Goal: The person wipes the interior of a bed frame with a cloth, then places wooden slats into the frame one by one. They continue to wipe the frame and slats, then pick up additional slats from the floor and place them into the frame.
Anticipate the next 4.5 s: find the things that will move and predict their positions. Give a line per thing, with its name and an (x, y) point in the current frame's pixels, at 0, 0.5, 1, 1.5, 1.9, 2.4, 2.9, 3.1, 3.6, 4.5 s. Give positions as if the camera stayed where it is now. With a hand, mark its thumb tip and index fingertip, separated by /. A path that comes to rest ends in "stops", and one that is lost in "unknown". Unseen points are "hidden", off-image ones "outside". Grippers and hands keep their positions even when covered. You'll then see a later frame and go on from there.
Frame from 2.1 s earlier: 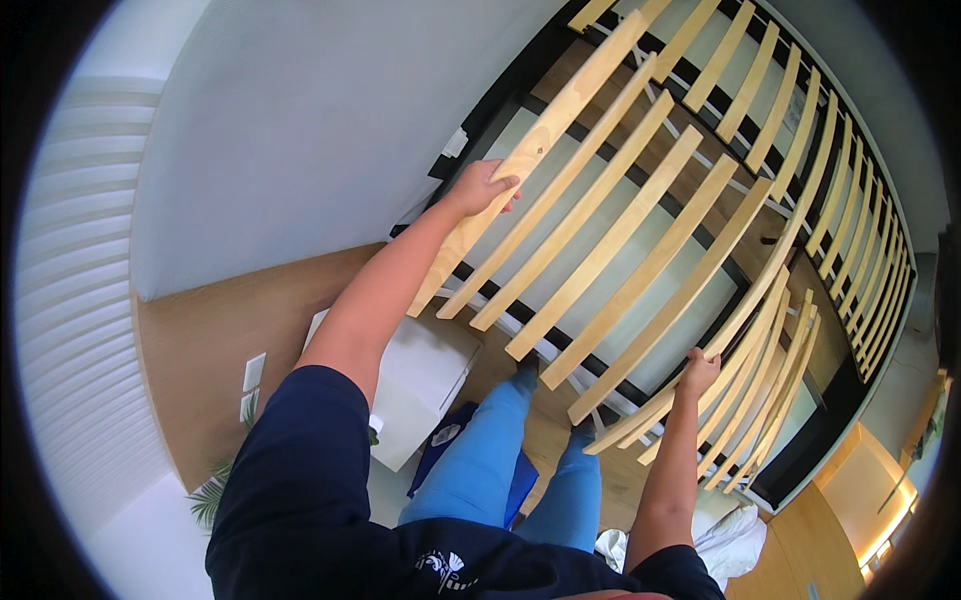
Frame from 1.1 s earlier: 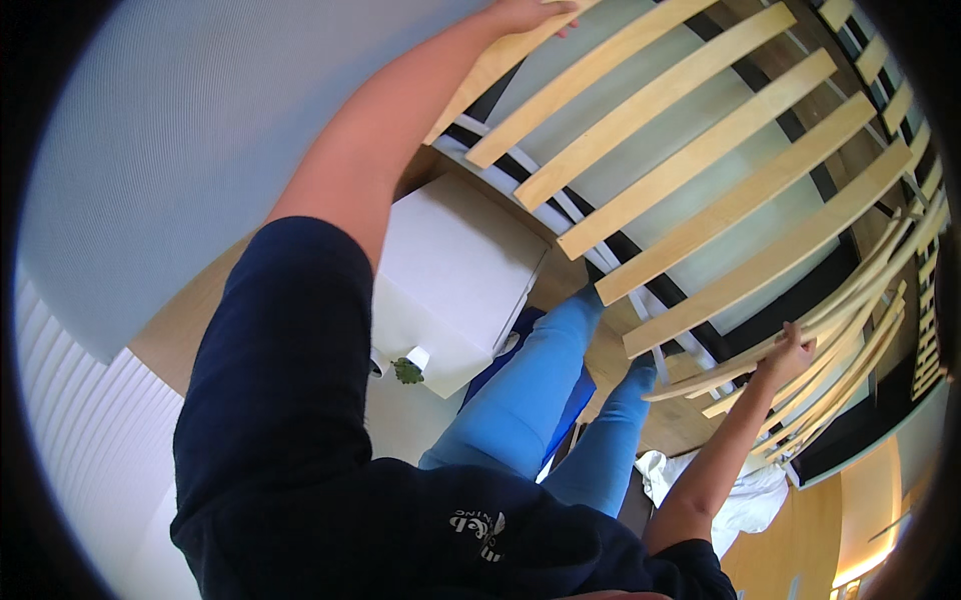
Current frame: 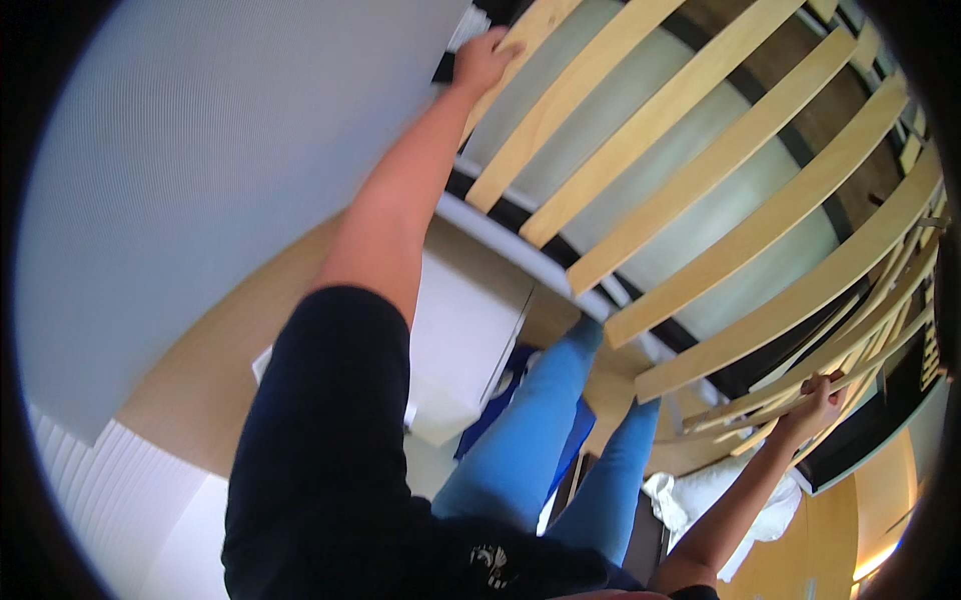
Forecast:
strap-linked set of wooden bed slats: (758, 240) (794, 220) (784, 207) (798, 198) (794, 209) (772, 238) (775, 230) (789, 206) stops
left hand: (521, 48)/(508, 42) (523, 35)/(506, 37) (508, 17)/(492, 12) (504, 15)/(485, 16) (505, 7)/(482, 5) (504, 36)/outside (500, 57)/(518, 7) (509, 48)/(482, 6) (518, 57)/(492, 28) (506, 55)/(471, 26)
right hand: (820, 372)/(825, 375) (809, 373)/(815, 371) (808, 371)/(817, 365) (811, 375)/(825, 363) (809, 371)/(821, 358) (809, 354)/(816, 349) (800, 358)/(809, 349) (781, 356)/(796, 341) (783, 361)/(796, 347) (776, 350)/(792, 336)

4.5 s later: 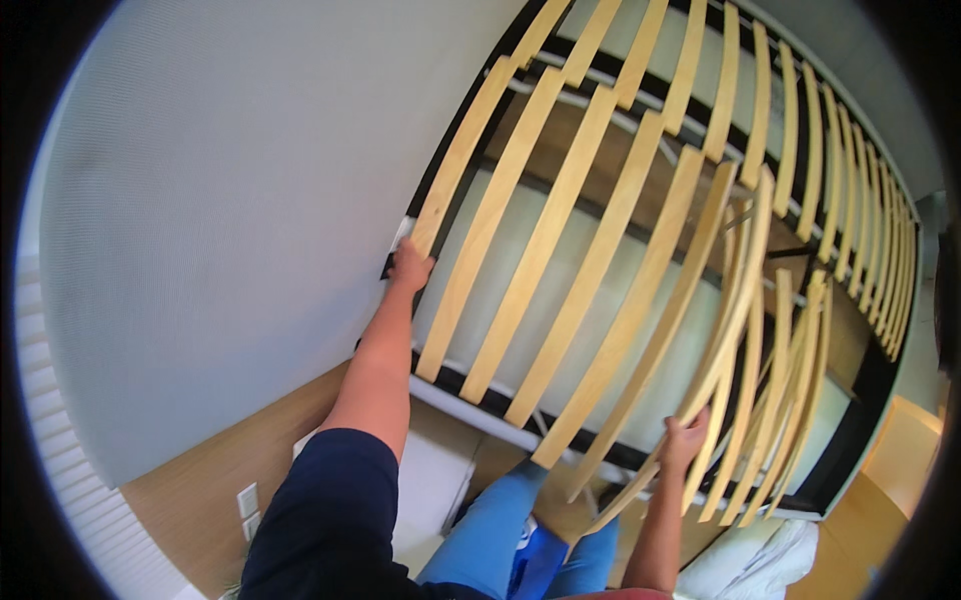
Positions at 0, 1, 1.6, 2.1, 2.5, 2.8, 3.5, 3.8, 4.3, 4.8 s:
strap-linked set of wooden bed slats: (638, 307) (654, 341) (652, 345) (656, 340) (655, 344) (647, 357) (647, 354) (664, 333) stops
left hand: (428, 263)/(404, 244) (453, 333)/(439, 291) (520, 299)/(498, 260) (520, 290)/(497, 252) (526, 287)/(498, 245) (523, 295)/(494, 252) (521, 293)/(492, 251) (491, 258)/(469, 219) (474, 249)/(469, 202) (429, 258)/(412, 220)
right hand: (668, 420)/(682, 404) (653, 409)/(667, 410) (660, 410)/(672, 407) (673, 406)/(683, 398) (674, 399)/(684, 395) (673, 397)/(681, 393) (673, 394)/(681, 387) (669, 403)/(679, 390) stops

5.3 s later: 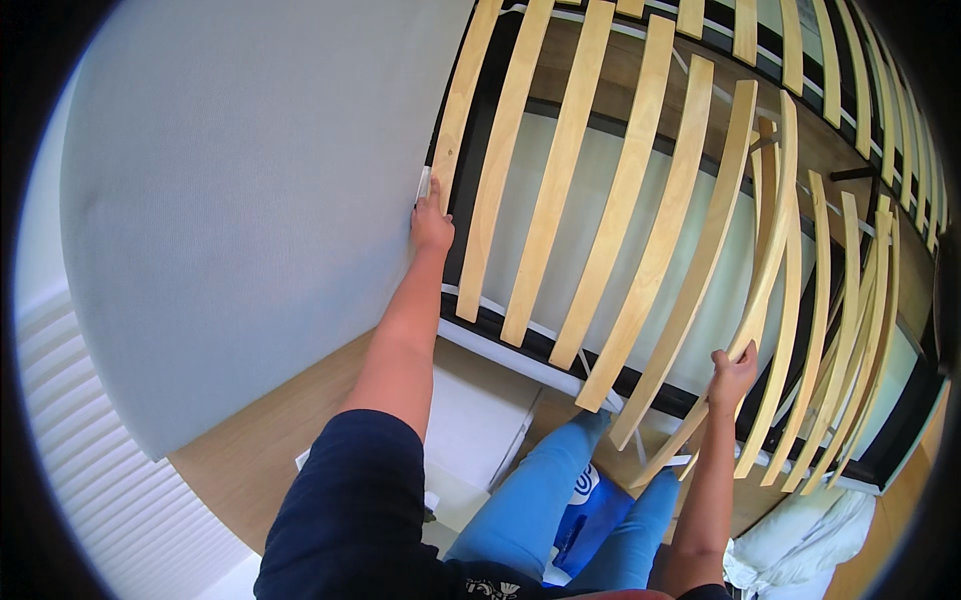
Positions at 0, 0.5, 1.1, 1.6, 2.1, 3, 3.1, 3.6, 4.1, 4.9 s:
strap-linked set of wooden bed slats: (706, 262) (709, 268) (696, 276) (697, 278) (665, 287) (642, 300) stops
left hand: (445, 218)/(432, 177) (445, 204)/(427, 173) (434, 198)/(403, 168) (81, 263)/(41, 255) (119, 256)/(79, 226) (141, 210)/(111, 190) (144, 209)/(112, 188) (142, 207)/(114, 187) (144, 206)/(116, 187) (147, 195)/(119, 175)
right hand: (719, 355)/(730, 340) (714, 360)/(728, 340) (719, 332)/(734, 330) (718, 323)/(729, 322) (706, 327)/(742, 322) (730, 369)/(743, 354) (730, 374)/(743, 360) (705, 416)/(724, 398) (751, 388)/(742, 382) (739, 480)/(740, 475)

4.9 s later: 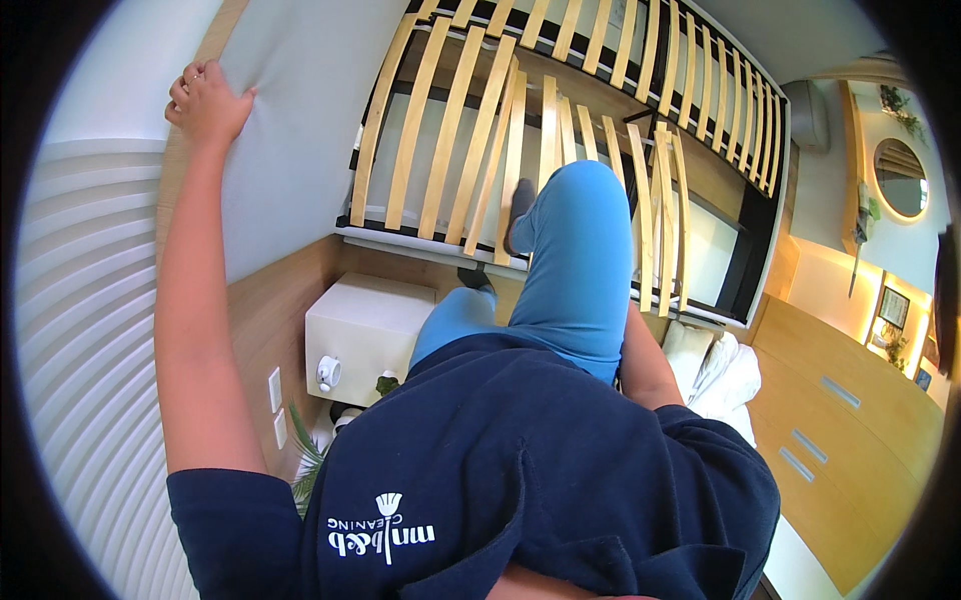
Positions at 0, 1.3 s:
left hand: (242, 90)/(213, 69) (220, 103)/(191, 79)
right hand: (597, 275)/(598, 277) (561, 266)/(564, 267)

